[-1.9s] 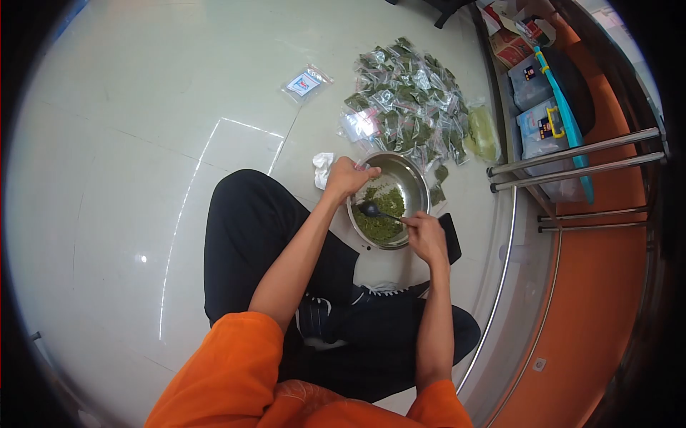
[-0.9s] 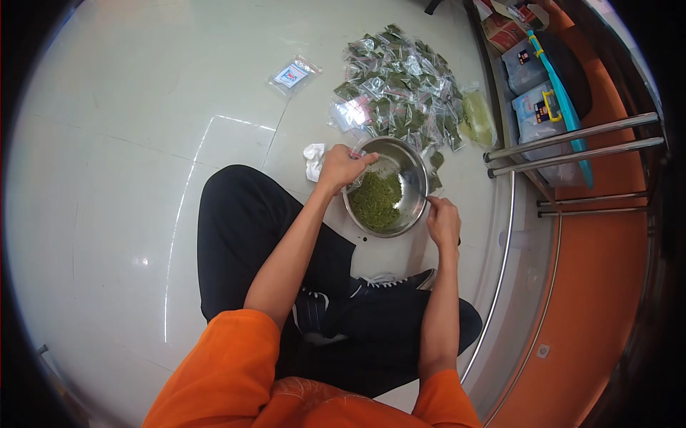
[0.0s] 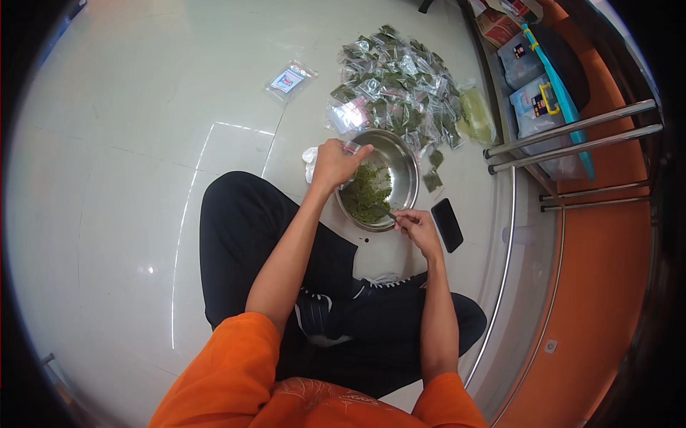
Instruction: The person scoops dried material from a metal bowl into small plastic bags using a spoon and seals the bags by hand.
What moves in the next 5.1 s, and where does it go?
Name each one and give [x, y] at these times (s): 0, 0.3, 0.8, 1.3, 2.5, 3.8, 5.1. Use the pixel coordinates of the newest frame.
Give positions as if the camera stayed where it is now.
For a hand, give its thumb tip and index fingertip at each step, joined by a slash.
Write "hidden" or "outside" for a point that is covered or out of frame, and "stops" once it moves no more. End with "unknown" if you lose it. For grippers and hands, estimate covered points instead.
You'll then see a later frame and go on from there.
black spoon: [387, 213] [401, 205] [401, 202] [401, 202] [407, 200] [401, 187] [396, 167]
small clear zip bag: [349, 149] [344, 148] [344, 147] [361, 157] [381, 187] [374, 167] [393, 194]
left hand: [371, 150]/[351, 158] [369, 149]/[348, 157] [366, 151]/[344, 152] [373, 163]/[362, 145] [374, 197]/[385, 177] [398, 167]/[378, 158] [401, 189]/[397, 187]
right hand: [398, 219]/[391, 215] [416, 218]/[412, 218] [416, 217]/[412, 217] [416, 216]/[412, 217] [421, 208]/[418, 207] [410, 197]/[413, 190] [407, 190]/[406, 191]

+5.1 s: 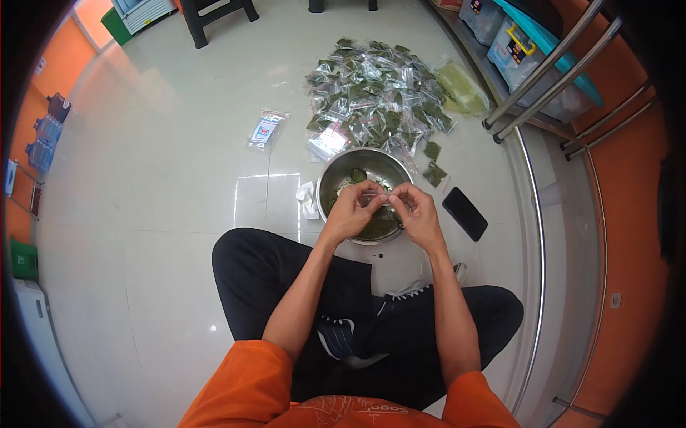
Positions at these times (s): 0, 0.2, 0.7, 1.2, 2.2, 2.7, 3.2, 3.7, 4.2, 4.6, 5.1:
small clear zip bag: [378, 207] [378, 206] [383, 208] [384, 201] [400, 139] hidden hidden hidden hidden hidden hidden
small clear zip bag: hidden hidden hidden hidden hidden hidden hidden [324, 135] [411, 216] [408, 214] [400, 204]
left hand: [385, 199]/[382, 198] [387, 199]/[385, 197] [382, 195]/[382, 195] [379, 192]/[379, 191] [343, 162]/[342, 160] [354, 191]/[348, 185] [359, 191]/[350, 182] [332, 161]/[309, 153] [404, 211]/[408, 208] [406, 218]/[404, 217] [395, 208]/[397, 209]
right hand: [391, 198]/[391, 198] [391, 198]/[392, 198] [393, 196]/[396, 197] [398, 193]/[399, 192] [421, 118]/[419, 117] [312, 154]/[320, 147] [334, 161]/[344, 147] [326, 132]/[330, 130] [422, 215]/[421, 190] [431, 211]/[436, 188] [424, 218]/[428, 203]

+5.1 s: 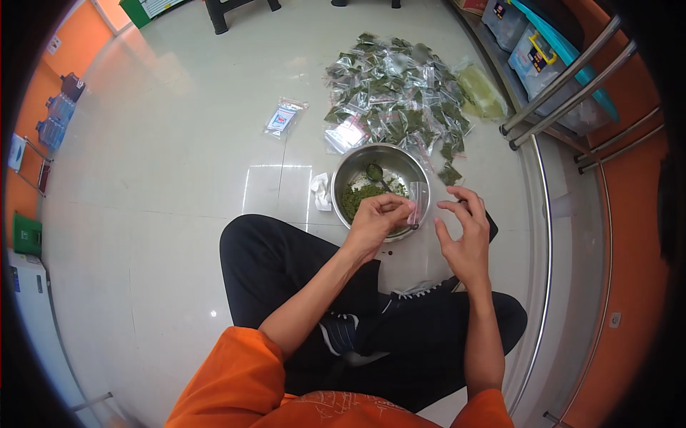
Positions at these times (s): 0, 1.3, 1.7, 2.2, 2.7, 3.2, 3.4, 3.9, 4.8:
black spoon: [386, 187] [386, 187] [386, 187] [386, 187] [386, 187] [386, 187] [386, 187] [387, 188] [399, 199]
metal bowl of dried green herbs: [381, 192] [381, 192] [381, 192] [381, 192] [381, 192] [381, 192] [381, 192] [381, 192] [395, 195]
small clear zip bag: [416, 202] [417, 217] [419, 214] [410, 219] [414, 224] [420, 219] [420, 223] [341, 171] [354, 177]
left hand: [411, 206]/[413, 206] [420, 218]/[412, 220] [413, 221]/[406, 233] [411, 224]/[398, 240] [416, 241]/[405, 244] [407, 227]/[420, 203] [407, 229]/[419, 210] [359, 169]/[343, 166] [371, 179]/[357, 182]
right hand: [440, 217]/[444, 202] [423, 222]/[422, 217] [431, 211]/[433, 208] [419, 234]/[407, 220] [425, 231]/[417, 221] [410, 230]/[409, 223] [405, 234]/[406, 224] [402, 194]/[407, 184] [429, 212]/[417, 201]

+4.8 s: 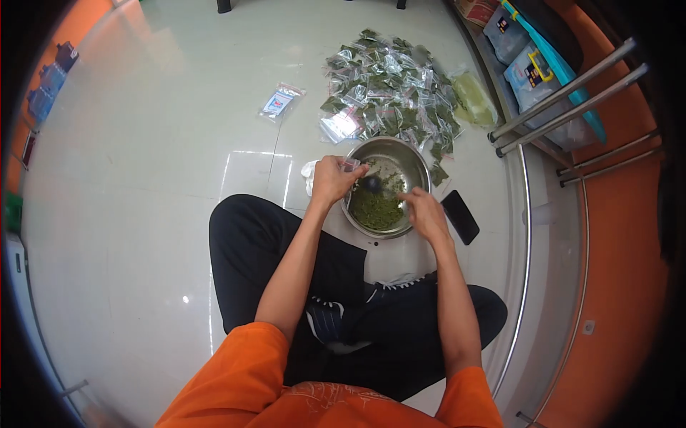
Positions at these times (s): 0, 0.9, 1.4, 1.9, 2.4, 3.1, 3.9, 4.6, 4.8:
black spoon: [390, 192] [388, 215] [406, 208] [407, 204] [413, 197] [405, 202] [406, 200] [397, 200] [400, 198]
small clear zip bag: [349, 166] [349, 162] [339, 160] [352, 163] [366, 176] [377, 187] [375, 194] [378, 194] [380, 192]
left hand: [366, 169]/[351, 171] [364, 165]/[343, 169] [361, 163]/[341, 164] [366, 169]/[352, 154] [368, 189]/[367, 168] [368, 204]/[376, 184] [374, 208]/[376, 185] [381, 206]/[380, 185] [386, 205]/[385, 184]
right hand: [418, 206]/[408, 195] [402, 223]/[394, 216] [421, 218]/[419, 217] [422, 216]/[421, 215] [432, 211]/[429, 210] [423, 210]/[424, 206] [424, 207]/[423, 201] [414, 208]/[412, 205] [418, 206]/[416, 203]

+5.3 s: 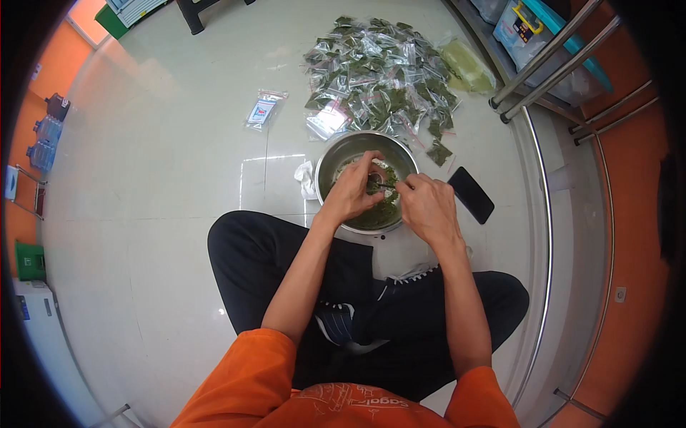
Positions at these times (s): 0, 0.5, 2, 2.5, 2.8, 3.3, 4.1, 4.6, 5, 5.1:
black spoon: [388, 186] [392, 180] [421, 164] [397, 189] hidden hidden hidden [415, 194] stops
small clear zip bag: [374, 182] [373, 178] [353, 162] [357, 156] [386, 187] stops
left hand: [387, 195]/[383, 160] [383, 185]/[376, 164] [368, 169]/[353, 151] [363, 151]/[359, 139] [392, 180]/[391, 176] [393, 180]/[393, 177] [387, 176]/[389, 174] [388, 177]/[386, 172] [386, 175]/[383, 174] [390, 181]/[384, 172]
right hand: [408, 197]/[405, 194] [417, 192]/[411, 184] [443, 183]/[441, 172] [419, 190]/[417, 179] [403, 179]/[403, 171] [402, 180]/[402, 179] [401, 181]/[403, 181] [411, 180]/[411, 178] stops

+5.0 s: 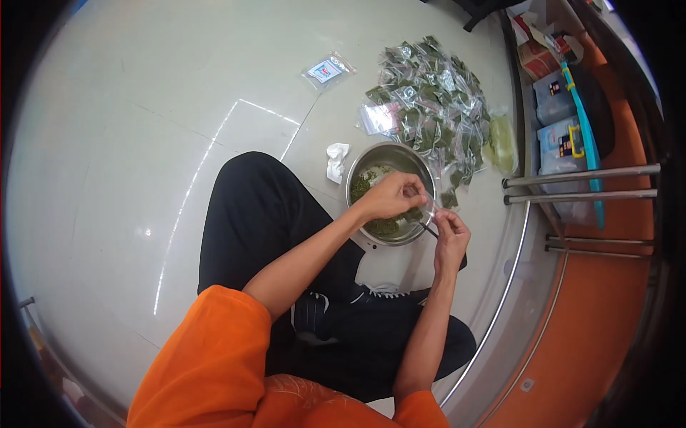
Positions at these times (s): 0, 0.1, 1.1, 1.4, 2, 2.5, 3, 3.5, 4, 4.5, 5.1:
small clear zip bag: [418, 212] [419, 212] [420, 212] [436, 188] hidden hidden hidden hidden hidden hidden hidden
small clear zip bag: hidden hidden hidden hidden hidden hidden hidden [374, 116] [432, 206] [432, 217] [420, 213]
stack of empty zip bags with red strips: [379, 118] [379, 118] [379, 118] [379, 118] [377, 114] [349, 110] [330, 123] [335, 123] stops
left hand: [424, 202]/[421, 199] [428, 209]/[425, 199] [426, 204]/[424, 182] [429, 182]/[422, 157] [385, 111]/[380, 112] [378, 104]/[378, 107] [379, 103]/[380, 108] [368, 105]/[357, 104] [432, 200]/[431, 198] [434, 210]/[428, 210] [411, 209]/[396, 217]
right hand: [438, 213]/[438, 211] [437, 214]/[436, 214] [440, 217]/[440, 213] [455, 200]/[456, 195] [361, 122]/[375, 112] [340, 116]/[348, 117] [331, 119]/[345, 105] [380, 119]/[386, 113] [426, 211]/[434, 203] [442, 222]/[439, 215] [443, 217]/[447, 212]

